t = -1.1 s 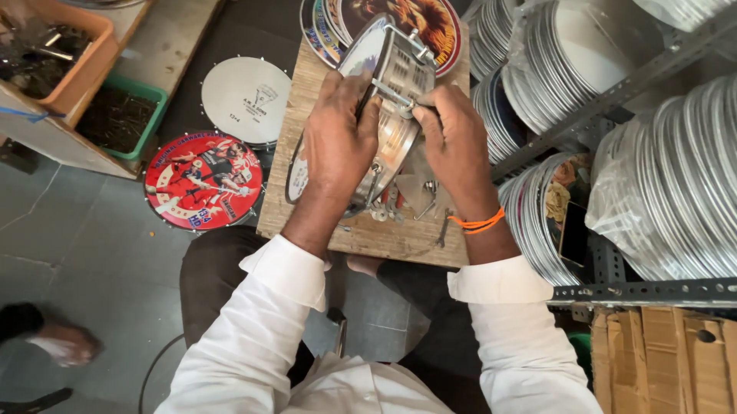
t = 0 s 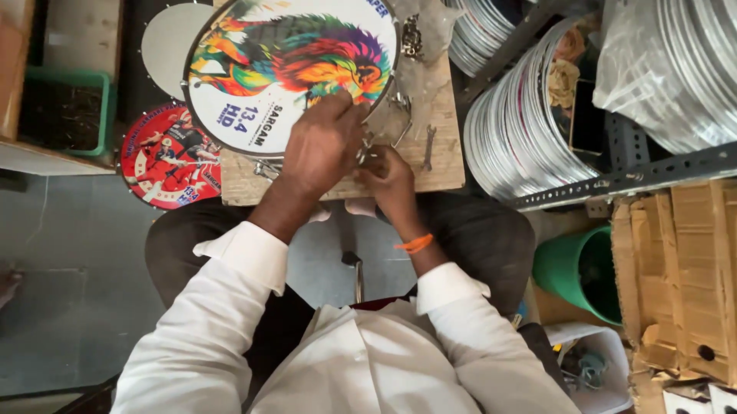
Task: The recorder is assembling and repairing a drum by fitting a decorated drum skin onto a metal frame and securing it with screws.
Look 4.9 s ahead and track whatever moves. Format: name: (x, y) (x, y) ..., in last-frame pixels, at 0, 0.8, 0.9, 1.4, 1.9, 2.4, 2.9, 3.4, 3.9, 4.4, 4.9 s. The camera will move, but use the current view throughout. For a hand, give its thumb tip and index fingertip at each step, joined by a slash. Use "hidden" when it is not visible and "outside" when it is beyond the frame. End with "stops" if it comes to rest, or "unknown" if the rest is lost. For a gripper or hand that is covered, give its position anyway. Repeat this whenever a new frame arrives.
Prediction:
metal drum with colorful lion skin: (294, 75) (294, 76) (293, 79) (295, 95) (298, 91) (294, 84) (298, 84) (295, 84) (285, 86) stops
left hand: (360, 130)/(363, 107) (351, 134)/(363, 116) (354, 138)/(361, 126) (363, 154)/(358, 144) (368, 159)/(351, 145) (363, 141)/(347, 134) (364, 138)/(348, 130) (363, 133)/(344, 128) (359, 123)/(338, 117) (359, 121)/(338, 116) (352, 119)/(333, 109)
right hand: (358, 171)/(363, 153) (357, 153)/(369, 139) (360, 152)/(371, 140) (372, 165)/(380, 158) (369, 169)/(373, 167) (363, 161)/(366, 155) (358, 157)/(369, 158) (359, 156)/(367, 156) (357, 154)/(366, 152) (362, 150)/(367, 142) (356, 149)/(362, 148)

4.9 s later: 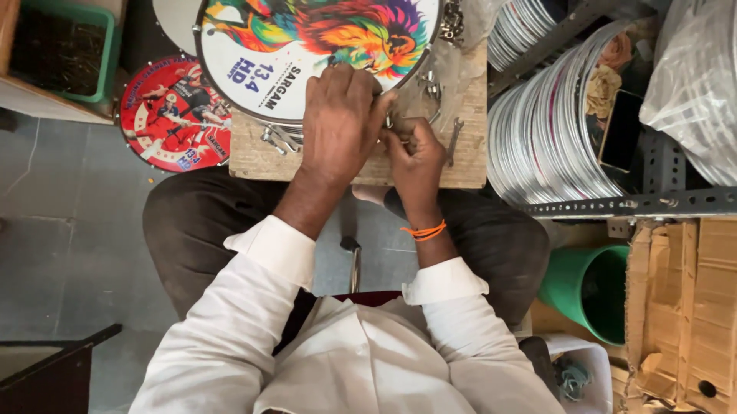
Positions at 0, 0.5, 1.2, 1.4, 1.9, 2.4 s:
left hand: (393, 95)/(373, 82) (374, 108)/(386, 85) (371, 110)/(387, 80) stops

